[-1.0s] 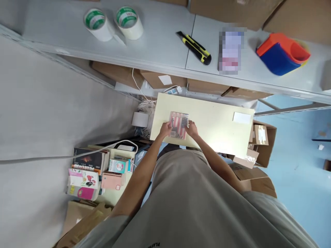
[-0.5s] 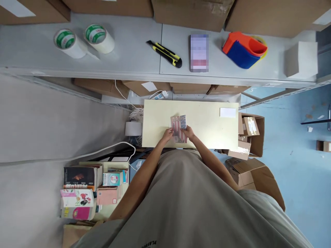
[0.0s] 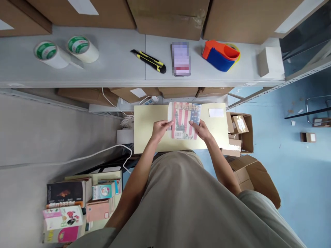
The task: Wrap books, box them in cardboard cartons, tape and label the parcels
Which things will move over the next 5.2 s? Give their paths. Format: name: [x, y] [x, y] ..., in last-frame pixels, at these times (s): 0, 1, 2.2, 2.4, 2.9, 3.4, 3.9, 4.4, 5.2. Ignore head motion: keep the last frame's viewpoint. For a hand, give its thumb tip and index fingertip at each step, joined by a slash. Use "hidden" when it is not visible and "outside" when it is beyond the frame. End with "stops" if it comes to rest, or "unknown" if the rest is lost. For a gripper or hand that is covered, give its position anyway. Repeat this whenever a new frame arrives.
wrapped book with American flag cover: [185, 121] [149, 122] [148, 119] stops
small cardboard carton with white labels: outside outside outside outside outside [83, 227] [97, 170] [170, 130] [171, 127]
left hand: [173, 122]/[172, 123] [140, 125]/[142, 124] [125, 186]/[124, 182] [113, 201]/[113, 198] outside unknown
right hand: [191, 121]/[192, 123] [153, 124]/[155, 122] [122, 177]/[125, 170] [115, 194]/[119, 185] outside outside [95, 223]/[96, 188] [180, 132]/[185, 118] [190, 127]/[189, 126]

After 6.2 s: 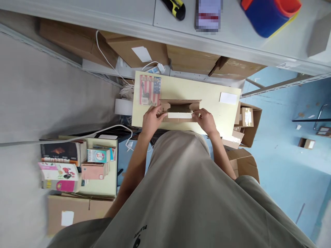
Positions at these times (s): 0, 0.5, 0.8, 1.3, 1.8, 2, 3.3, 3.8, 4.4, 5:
orange and blue tape dispenser: [270, 14] [270, 14] [270, 14] [270, 14] [270, 14] [270, 14] [221, 61] [185, 101] [180, 122] [180, 112]
left hand: [166, 114]/[163, 105] [167, 112]/[166, 108] [166, 110]/[164, 108] [165, 110]/[165, 107] [166, 110]/[164, 107] [165, 110]/[163, 108] [196, 98]/[193, 92] [178, 115]/[177, 111] [167, 111]/[167, 112] [151, 110]/[153, 114]
right hand: [194, 114]/[192, 113] [194, 112]/[194, 107] [195, 110]/[194, 108] [195, 109]/[194, 107] [196, 110]/[193, 108] [196, 110]/[192, 108] [216, 68]/[222, 65] [181, 111]/[181, 105] [178, 131]/[185, 124] [167, 120]/[192, 116]

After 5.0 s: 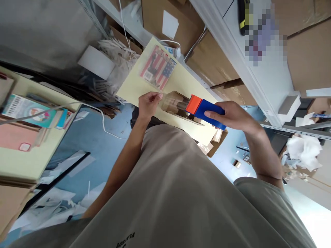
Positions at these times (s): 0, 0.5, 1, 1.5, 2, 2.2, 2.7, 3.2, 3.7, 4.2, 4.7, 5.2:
small cardboard carton with white labels: [180, 107] [180, 107] [180, 107] [185, 111] [186, 113] [188, 114] [187, 116] [185, 111] [189, 114] [202, 120] [187, 113] [191, 110]
orange and blue tape dispenser: [206, 112] [192, 107] [194, 109] [195, 114] [202, 117] [201, 117] [209, 123] [217, 125] [217, 117] [269, 76] [275, 77] [275, 77]
left hand: [162, 93]/[160, 98] [167, 97]/[165, 102] [169, 106]/[164, 99] [188, 118]/[186, 105] [178, 119]/[181, 107] [183, 123]/[187, 103] [177, 120]/[188, 103] [173, 121]/[184, 102] [177, 124]/[189, 102] [243, 118]/[287, 102] [174, 105]/[168, 97] [173, 104]/[171, 104]
right hand: [201, 114]/[214, 120] [185, 107]/[201, 116] [187, 108]/[203, 117] [191, 115]/[204, 120] [197, 117]/[205, 121] [195, 118]/[203, 120] [202, 125]/[207, 127] [210, 126]/[217, 127] [215, 118]/[218, 119] [264, 82]/[267, 77] [224, 106]/[227, 102] [205, 117]/[199, 114]

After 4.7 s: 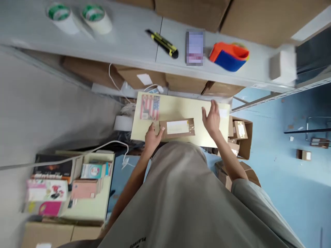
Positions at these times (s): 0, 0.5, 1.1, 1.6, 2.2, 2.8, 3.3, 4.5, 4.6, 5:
wrapped book with American flag cover: [150, 107] [150, 107] [150, 107] [150, 107] [150, 107] [151, 109] [142, 106] [180, 114] [180, 117] [181, 121]
small cardboard carton with white labels: [177, 128] [178, 125] [180, 120] [178, 114] [180, 119] stops
left hand: [163, 128]/[158, 123] [162, 127]/[163, 127] [163, 127]/[165, 123] [162, 117]/[162, 117] [153, 117]/[153, 116] [147, 119]/[146, 113] unknown
right hand: [203, 107]/[208, 100] [193, 124]/[192, 122] [197, 123]/[196, 123] [199, 119]/[196, 118] [195, 118]/[195, 116] unknown

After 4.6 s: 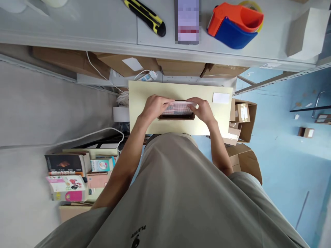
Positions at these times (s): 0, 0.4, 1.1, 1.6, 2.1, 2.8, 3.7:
left hand: [171, 105]/[173, 103] [175, 110]/[176, 110] [168, 111]/[173, 108] [162, 115]/[164, 109] [163, 117]/[163, 111] [161, 110]/[162, 106] [177, 80]/[179, 78]
right hand: [189, 105]/[184, 102] [188, 108]/[183, 110] [188, 108]/[184, 106] [188, 110]/[188, 107] [187, 115]/[188, 111] [190, 109]/[189, 109] [212, 77]/[209, 71]

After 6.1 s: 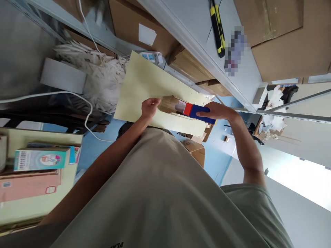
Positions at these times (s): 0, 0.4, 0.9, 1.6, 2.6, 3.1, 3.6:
small cardboard carton with white labels: [177, 108] [177, 108] [177, 108] [181, 111] stops
orange and blue tape dispenser: [199, 113] [191, 110] [189, 110] hidden [192, 115] [212, 122] [200, 119]
left hand: [162, 98]/[160, 101] [161, 102]/[161, 104] [163, 104]/[162, 103] [177, 115]/[177, 107] [172, 106]/[170, 106] [169, 105]/[167, 105] [169, 105]/[166, 104]
right hand: [192, 116]/[204, 119] [185, 112]/[197, 117] [182, 112]/[193, 115] unknown

